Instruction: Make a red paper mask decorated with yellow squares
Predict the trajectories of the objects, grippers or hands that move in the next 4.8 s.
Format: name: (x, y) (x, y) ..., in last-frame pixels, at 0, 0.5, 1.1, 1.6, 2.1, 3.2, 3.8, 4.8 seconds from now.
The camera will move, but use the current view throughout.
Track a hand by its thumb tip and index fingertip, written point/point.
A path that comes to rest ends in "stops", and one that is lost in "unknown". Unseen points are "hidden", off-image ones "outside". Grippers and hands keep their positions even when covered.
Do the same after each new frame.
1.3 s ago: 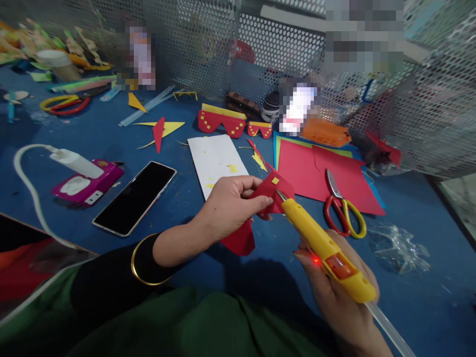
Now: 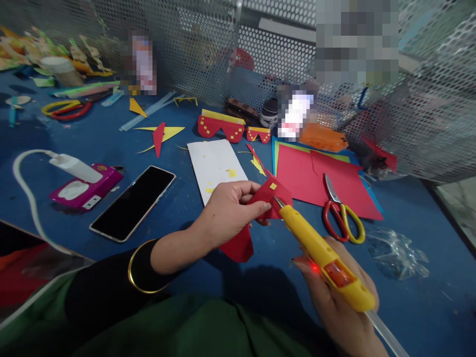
red paper mask cutout: (264, 195) (265, 195) (265, 197) (264, 196) (265, 195) (264, 194) (266, 198) (245, 198)
yellow hot glue gun: (324, 258) (326, 257) (327, 258) (329, 259) (328, 259) (327, 260) (338, 260) hidden
left hand: (272, 205)/(275, 204) (272, 205)/(275, 204) (271, 207)/(275, 206) (271, 206)/(275, 204) (272, 206)/(275, 205) (273, 204)/(275, 200) (274, 207)/(276, 202) (269, 186)/(260, 170)
right hand: (295, 256)/(303, 258) (297, 255)/(304, 255) (296, 256)/(303, 257) (297, 256)/(303, 257) (295, 257)/(306, 259) (299, 257)/(305, 260) (304, 259)/(304, 249) unknown

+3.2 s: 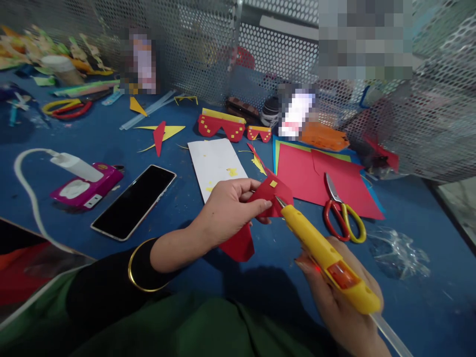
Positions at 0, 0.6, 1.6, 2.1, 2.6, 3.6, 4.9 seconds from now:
red paper mask cutout: (264, 193) (267, 197) (246, 197) (193, 164) (172, 163) (177, 169) (235, 181)
yellow hot glue gun: (327, 260) (338, 259) hidden hidden (410, 248) stops
left hand: (273, 204)/(275, 200) (275, 206)/(276, 201) (270, 185)/(260, 170) (204, 146)/(203, 138) (180, 143)/(181, 136) (186, 145)/(187, 140) (245, 188)/(245, 185)
right hand: (299, 256)/(305, 259) (305, 258)/(305, 248) unknown

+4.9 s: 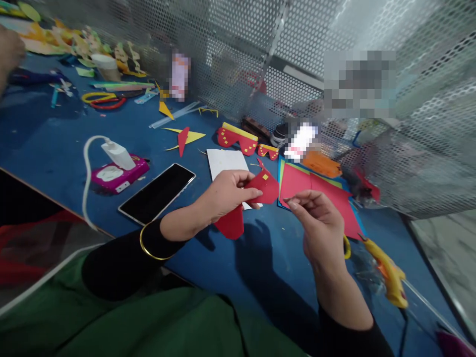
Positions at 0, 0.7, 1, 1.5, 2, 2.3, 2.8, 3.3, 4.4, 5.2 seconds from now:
red paper mask cutout: (257, 186) (292, 213) (286, 217) (288, 229) (290, 223) (290, 225) (295, 217) (287, 213) (286, 226) (286, 226)
small yellow paper square: hidden hidden (297, 221) (292, 223) (294, 218) (294, 219) (307, 219) (299, 219) (294, 221) (293, 220)
left hand: (265, 194)/(265, 191) (288, 216)/(284, 207) (281, 217)/(288, 219) (290, 221)/(289, 224) (291, 216)/(289, 219) (291, 217)/(290, 221) (289, 218)/(289, 219) (291, 218)/(288, 206) (294, 220)/(290, 215) (295, 221)/(291, 216)
right hand: (289, 200)/(296, 197) (302, 218)/(309, 217) (301, 219)/(306, 217) (296, 221)/(301, 219) (304, 219)/(302, 221) (300, 221)/(297, 222) (310, 225)/(309, 223) (305, 220)/(303, 222) (299, 223)/(299, 224) (297, 219)/(305, 210)

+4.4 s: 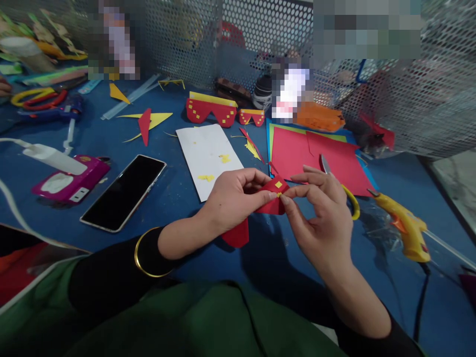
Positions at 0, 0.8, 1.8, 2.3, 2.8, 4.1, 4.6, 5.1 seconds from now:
red paper mask cutout: (271, 203) (270, 204) (274, 206) (278, 204) (280, 204) (268, 187) (263, 183) (260, 176)
yellow hot glue gun: (407, 224) (407, 224) (407, 224) (407, 224) (407, 224) (403, 221) (405, 227) (381, 231)
small yellow paper square: (279, 195) (278, 195) (281, 197) (284, 196) (287, 196) (280, 184) (277, 176) (273, 169)
left hand: (278, 195)/(274, 189) (280, 195)/(274, 190) (281, 199)/(279, 192) (278, 199)/(276, 199) (278, 200)/(276, 200) (279, 198)/(267, 192) (275, 195)/(272, 189) (271, 187)/(266, 185)
right hand: (285, 198)/(286, 198) (282, 193)/(294, 179) (282, 194)/(293, 181) (287, 191)/(295, 179) (287, 191)/(295, 179) (406, 229)/(404, 245) (404, 236)/(422, 239) unknown

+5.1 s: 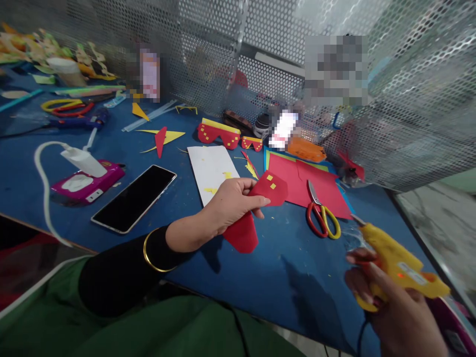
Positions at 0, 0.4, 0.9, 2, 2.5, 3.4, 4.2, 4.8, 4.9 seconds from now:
yellow hot glue gun: (357, 245) (328, 243) (310, 243) stops

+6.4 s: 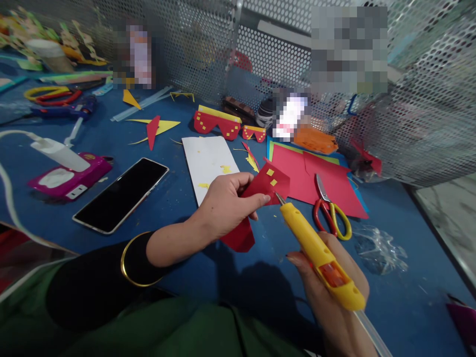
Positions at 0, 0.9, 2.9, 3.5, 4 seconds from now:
red paper mask cutout: (260, 186) (259, 188) (234, 190) (194, 166) (177, 139)
yellow hot glue gun: (320, 256) (370, 253) (416, 248) (387, 237) (345, 221)
small yellow paper square: (273, 182) (273, 183) (260, 155) (209, 135) (191, 128)
left hand: (274, 197)/(267, 199) (273, 197)/(265, 199) (265, 176)/(254, 171) (214, 152)/(209, 150) (193, 147)/(190, 146)
right hand: (292, 244)/(303, 256) (342, 253)/(324, 242) (403, 253)/(404, 251) unknown

